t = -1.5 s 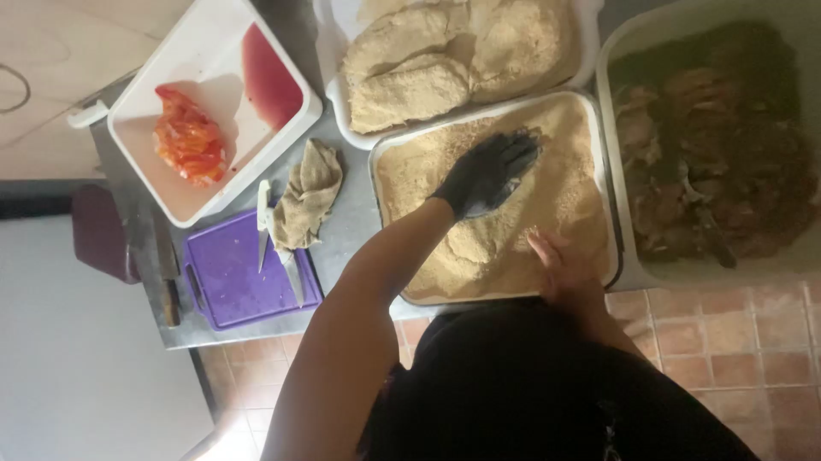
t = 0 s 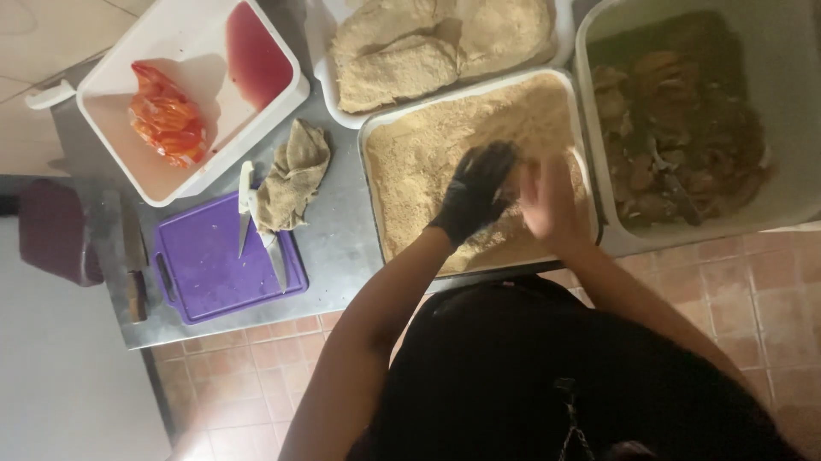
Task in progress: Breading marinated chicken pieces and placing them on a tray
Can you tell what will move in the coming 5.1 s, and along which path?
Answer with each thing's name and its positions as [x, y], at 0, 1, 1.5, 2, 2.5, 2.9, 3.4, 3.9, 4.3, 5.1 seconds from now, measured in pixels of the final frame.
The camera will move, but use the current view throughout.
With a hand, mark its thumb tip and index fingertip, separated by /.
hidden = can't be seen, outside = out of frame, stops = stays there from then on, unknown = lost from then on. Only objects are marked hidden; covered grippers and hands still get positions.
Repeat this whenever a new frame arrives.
breaded chicken cutlet: [485, 211] [447, 189] [455, 196] [471, 200] [484, 189] [479, 199] [491, 193] [467, 189] [457, 178] [446, 186]
left hand: [518, 192]/[519, 149] [391, 187]/[380, 155] [406, 188]/[398, 159] [509, 148]/[525, 117] [515, 165]/[533, 124] [502, 186]/[522, 144] [522, 217]/[532, 161] [426, 182]/[427, 141] [388, 207]/[379, 174] [393, 211]/[382, 179]
right hand: [526, 165]/[526, 160] [431, 262]/[426, 200] [474, 210]/[475, 202] [532, 214]/[521, 189] [542, 228]/[529, 205] [543, 223]/[530, 200] [539, 213]/[532, 195] [473, 134]/[500, 119] [461, 184]/[464, 149] [515, 176]/[521, 155]

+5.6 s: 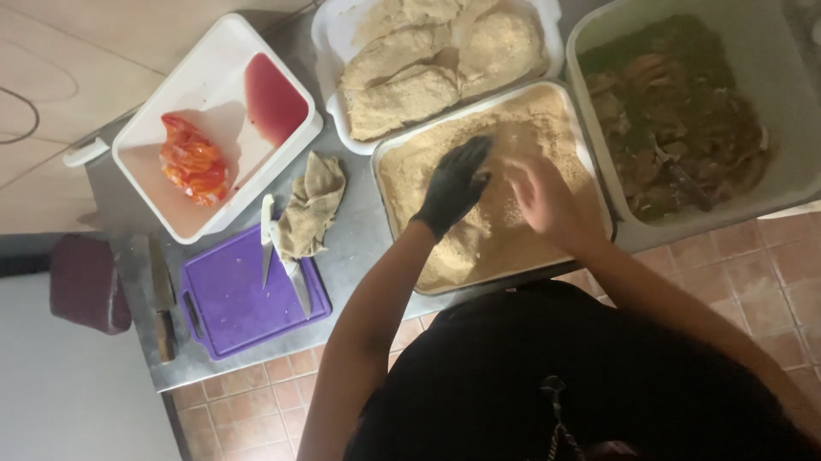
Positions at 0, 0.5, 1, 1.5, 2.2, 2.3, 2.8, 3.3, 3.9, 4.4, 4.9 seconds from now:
breaded chicken cutlet: [470, 211] [482, 209] [491, 211] [497, 200] [488, 212] [493, 211] [504, 205] [462, 217] stops
left hand: [493, 172]/[492, 140] [516, 184]/[530, 143] [520, 211]/[524, 159] [536, 219]/[530, 170] [498, 198]/[488, 149] [514, 185]/[498, 142] [458, 142]/[489, 127] [379, 181]/[432, 157] [448, 153]/[486, 133] [403, 167]/[453, 142] [390, 182]/[439, 157]
right hand: [513, 185]/[507, 159] [542, 228]/[541, 213] [538, 233]/[531, 212] [539, 233]/[533, 209] [538, 239]/[537, 212] [536, 237]/[538, 212] [526, 198]/[530, 165] [533, 182]/[540, 154] [457, 199]/[454, 157] [467, 205]/[453, 177] [452, 264]/[417, 220]

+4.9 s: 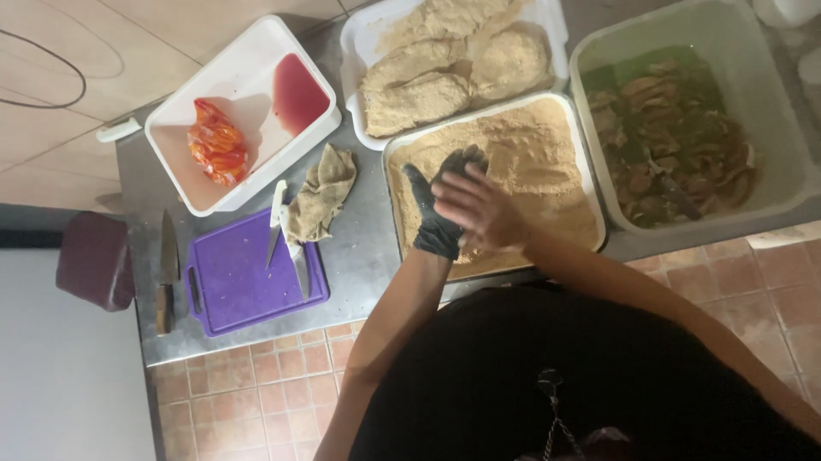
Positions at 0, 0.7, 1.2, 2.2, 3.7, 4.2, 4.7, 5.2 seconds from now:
breaded chicken cutlet: [471, 203] [471, 203] [468, 199] outside outside stops
metal fork with dark handle: [670, 186] [670, 186] [670, 186] [670, 186] [670, 186] [670, 186] [670, 186] [688, 187]
left hand: [405, 173]/[453, 155] [370, 186]/[398, 169] [390, 209]/[398, 195] [377, 216]/[390, 202] [407, 172]/[412, 150] [413, 172]/[448, 150] [456, 209]/[449, 170] [455, 212]/[460, 185]
right hand: [458, 245]/[429, 201] [469, 254]/[464, 218] [485, 203]/[484, 178] outside [425, 167]/[424, 153] [462, 165]/[461, 141] [461, 178]/[462, 139] [676, 203]/[708, 212]

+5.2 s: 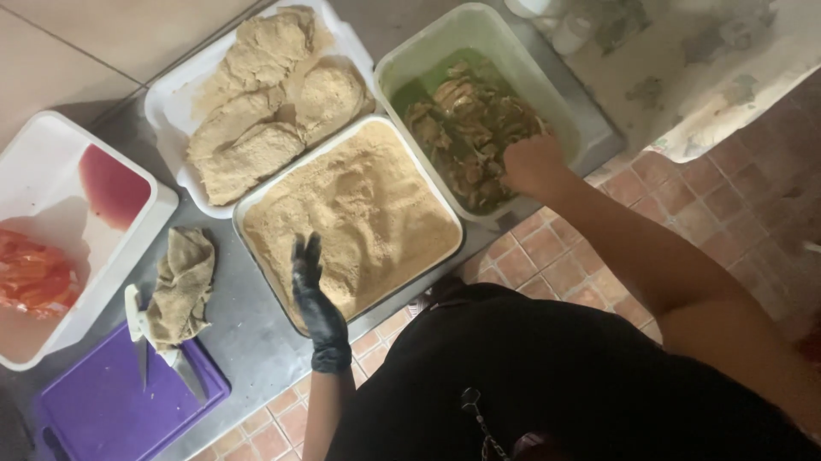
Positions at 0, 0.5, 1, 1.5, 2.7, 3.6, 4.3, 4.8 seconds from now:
metal fork with dark handle: [505, 164] [507, 130] [538, 105] [482, 65] [538, 92] [447, 99] [539, 97] [483, 106]
left hand: [296, 265]/[296, 235] [389, 257]/[385, 235] [456, 207]/[429, 187] [453, 206]/[425, 190] [459, 204]/[432, 188] stops
right hand: [502, 180]/[525, 181] [556, 126]/[564, 137] [563, 115]/[580, 128] [511, 63]/[512, 70] [559, 95]/[552, 93] [464, 95]/[457, 96] [563, 94]/[557, 91] [499, 113]/[484, 107]

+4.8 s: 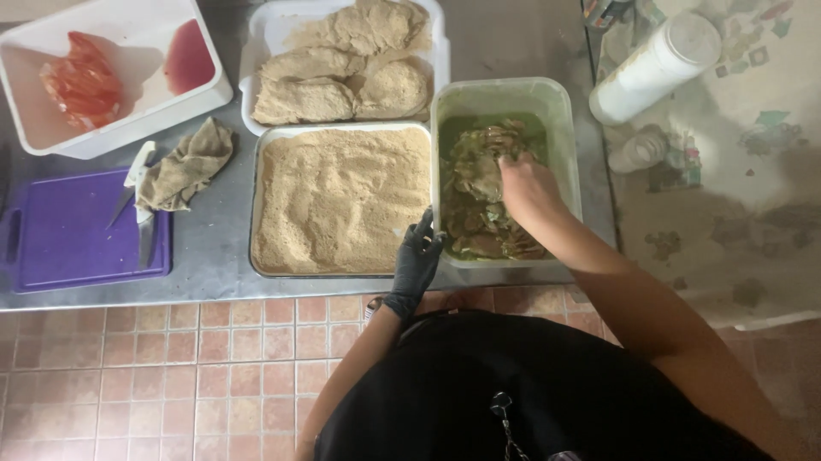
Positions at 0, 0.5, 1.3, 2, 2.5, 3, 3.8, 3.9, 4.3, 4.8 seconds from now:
metal fork with dark handle: [498, 164] [482, 144] [521, 156] [471, 176] [460, 175] [464, 179] [474, 199] [473, 199] [477, 179] [477, 176]
green marinated chicken piece: hidden hidden [496, 116] [496, 131] [496, 140] [501, 145] [504, 150] [503, 150] [515, 153] [517, 154]
left hand: [441, 234]/[428, 210] [443, 232]/[432, 210] [494, 204]/[489, 194] [478, 200]/[477, 197] [447, 191]/[452, 192] [453, 194]/[455, 197] [473, 197]/[466, 202] [470, 199]/[462, 204] [468, 184]/[463, 189] [464, 182]/[461, 187]
right hand: [512, 179]/[505, 168] [484, 141]/[479, 151] [543, 179]/[533, 176] [572, 213]/[561, 194] [573, 222]/[565, 204] stops

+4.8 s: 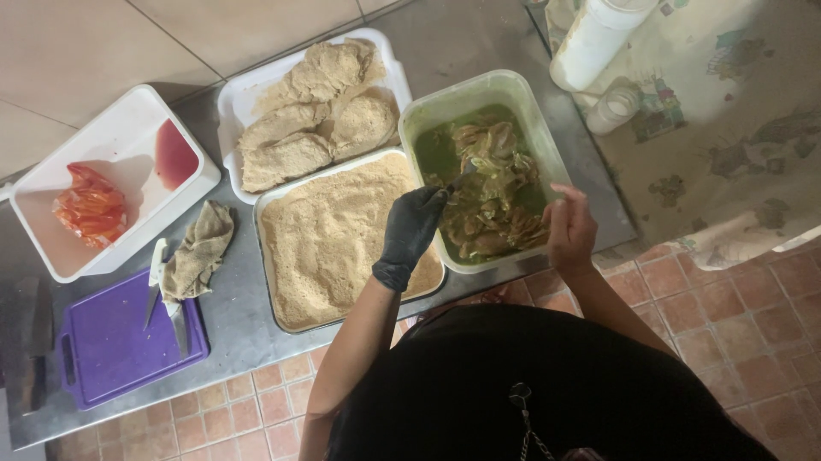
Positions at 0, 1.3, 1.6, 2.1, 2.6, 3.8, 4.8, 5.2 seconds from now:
metal fork with dark handle: [457, 181] [454, 201] [433, 185] [311, 211] [326, 284] [322, 253] [269, 264] [249, 269]
green marinated chicken piece: [488, 149] [483, 167] [474, 148] [345, 174] [343, 231] [326, 230] [323, 242] [323, 242]
left hand: [445, 191]/[446, 196] [448, 202]/[446, 210] [419, 194]/[426, 199] [299, 224]/[313, 223] [318, 304]/[325, 303] [320, 272]/[325, 266] [268, 300]/[262, 296] [251, 302]/[246, 300]
right hand: [563, 201]/[554, 187] [559, 201]/[554, 189] [562, 200]/[553, 186] [563, 200]/[558, 186] [558, 196]/[554, 187] [542, 195]/[540, 184] [354, 192]/[340, 185] [296, 209]/[295, 213]

